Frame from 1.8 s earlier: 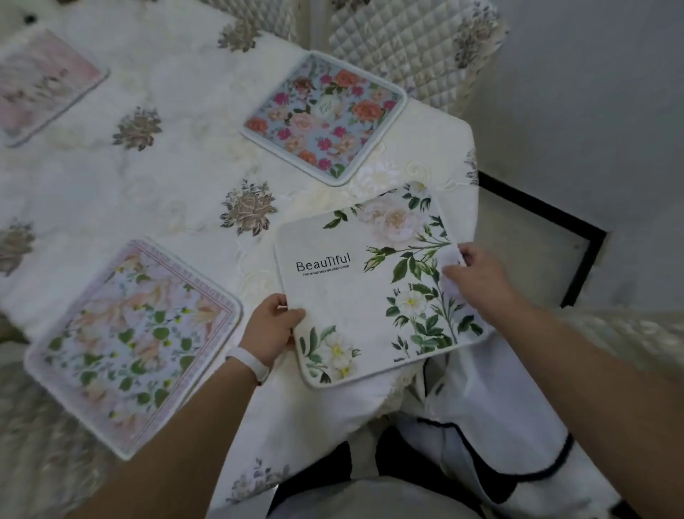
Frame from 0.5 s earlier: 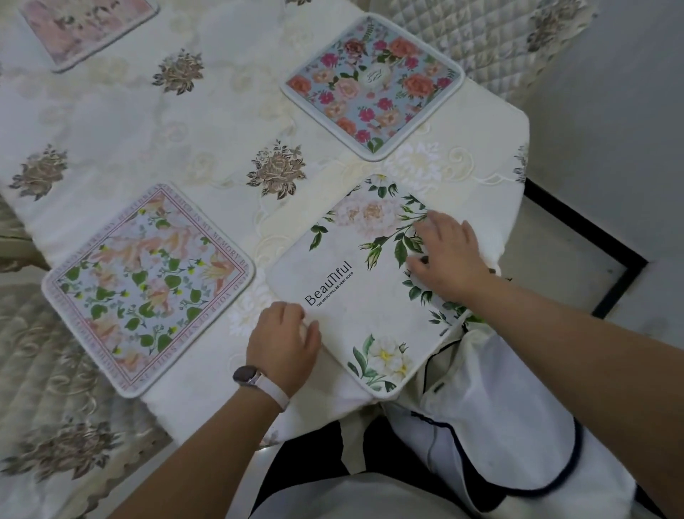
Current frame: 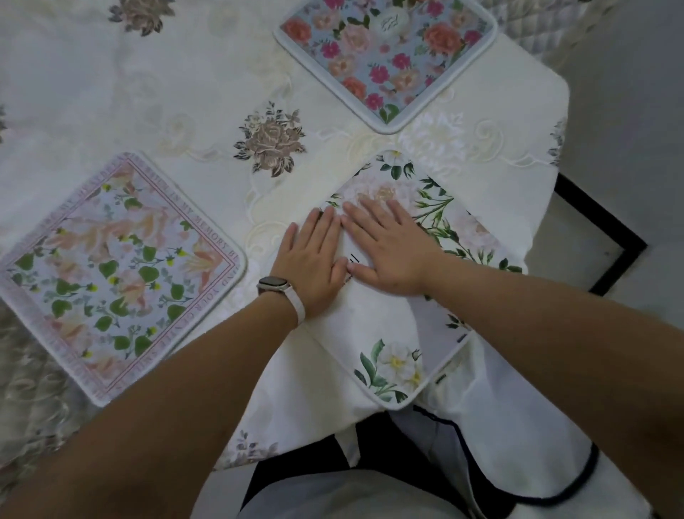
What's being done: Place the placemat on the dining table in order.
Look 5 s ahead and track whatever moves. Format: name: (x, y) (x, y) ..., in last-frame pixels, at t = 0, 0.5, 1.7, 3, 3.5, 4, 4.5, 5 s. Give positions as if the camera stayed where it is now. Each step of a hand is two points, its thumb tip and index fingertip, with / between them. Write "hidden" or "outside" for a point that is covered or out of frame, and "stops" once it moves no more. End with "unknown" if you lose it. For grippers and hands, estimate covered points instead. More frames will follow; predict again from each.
white floral placemat with 'Beautiful' text: (400, 274) (391, 275) (388, 263) (385, 269) (389, 233) stops
left hand: (341, 257)/(333, 219) (335, 239)/(321, 196) (377, 333)/(376, 289) (342, 321)/(333, 276) (280, 347)/(256, 300) outside outside outside
right hand: (347, 262)/(346, 214) (351, 202)/(355, 163) (372, 341)/(399, 301) (478, 301)/(512, 267) (400, 297)/(405, 247) (99, 421)/(95, 336) outside outside

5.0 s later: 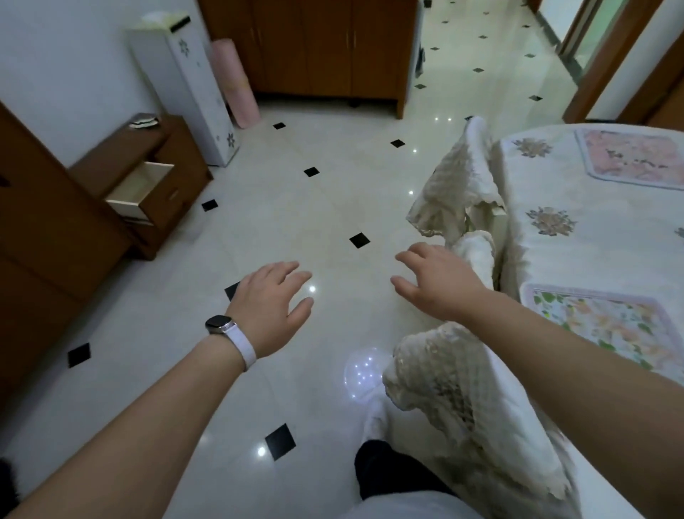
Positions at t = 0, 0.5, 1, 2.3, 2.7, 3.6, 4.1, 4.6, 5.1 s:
pink floral placemat with oval emblem: (635, 157) (635, 157) (635, 157) (635, 157) (635, 157) (632, 157) (632, 174) (627, 161) (603, 179)
left hand: (307, 299)/(304, 281) (340, 193)/(334, 192) (355, 146)/(353, 144) (446, 66)/(451, 70) (510, 69)/(518, 74) (583, 113)/(591, 115) (616, 121)/(617, 125) (610, 116)/(616, 114) (580, 132)/(587, 129)
right hand: (393, 276)/(398, 254) (404, 198)/(406, 191) (407, 151)/(413, 146) (505, 87)/(517, 92) (556, 100)/(571, 107) (594, 150)/(607, 168) (622, 161)/(626, 176) (615, 149)/(627, 150) (587, 169)/(597, 170)

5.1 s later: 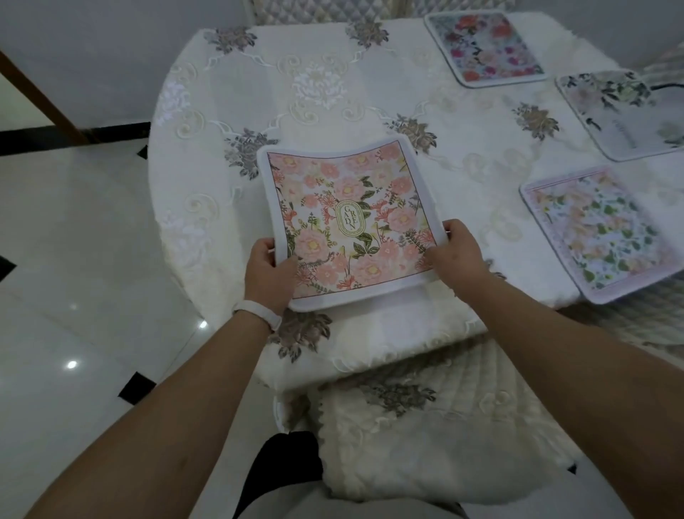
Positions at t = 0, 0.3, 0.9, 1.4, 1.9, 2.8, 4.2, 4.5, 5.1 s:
pink floral placemat with oval emblem: (349, 219) (396, 238) (409, 279) (405, 283) (400, 281) stops
left hand: (293, 254)/(285, 244) (335, 277)/(329, 267) (349, 322)/(347, 311) (348, 332)/(344, 322) (377, 307)/(356, 278) (365, 247)/(337, 220) (403, 330)/(366, 293) (386, 333)/(352, 299) (452, 325)/(415, 288)
right hand: (431, 247)/(435, 235) (470, 268)/(475, 253) (475, 307)/(475, 286) (475, 314)/(472, 293) (427, 298)/(426, 258) (395, 241)/(404, 208) (438, 318)/(438, 273) (457, 310)/(453, 277) (512, 279)/(494, 246)

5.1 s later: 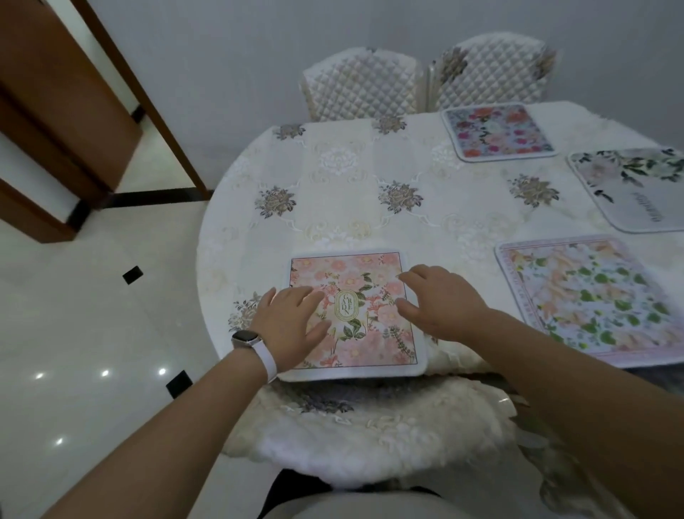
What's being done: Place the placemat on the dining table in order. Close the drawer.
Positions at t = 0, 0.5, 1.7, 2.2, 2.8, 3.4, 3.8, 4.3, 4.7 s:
left hand: (327, 320)/(322, 295) (311, 325)/(317, 297) outside unknown
right hand: (396, 298)/(399, 274) (392, 315)/(401, 290) unknown

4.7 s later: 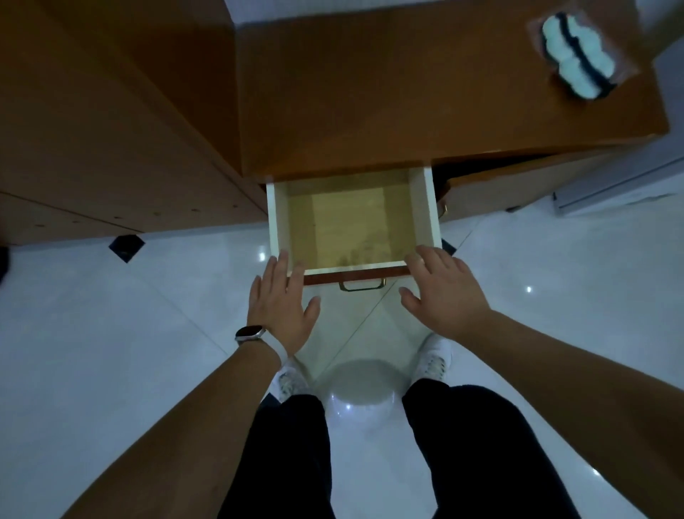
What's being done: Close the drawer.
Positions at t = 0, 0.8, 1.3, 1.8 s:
wooden drawer with metal handle: (354, 227) (350, 218) (347, 208) (352, 202)
left hand: (315, 295)/(299, 259) (320, 246)/(307, 219) (302, 225)/(291, 201) (314, 221)/(302, 193)
right hand: (405, 290)/(415, 268) (387, 234)/(401, 204) (383, 208)/(395, 178) (388, 210)/(395, 181)

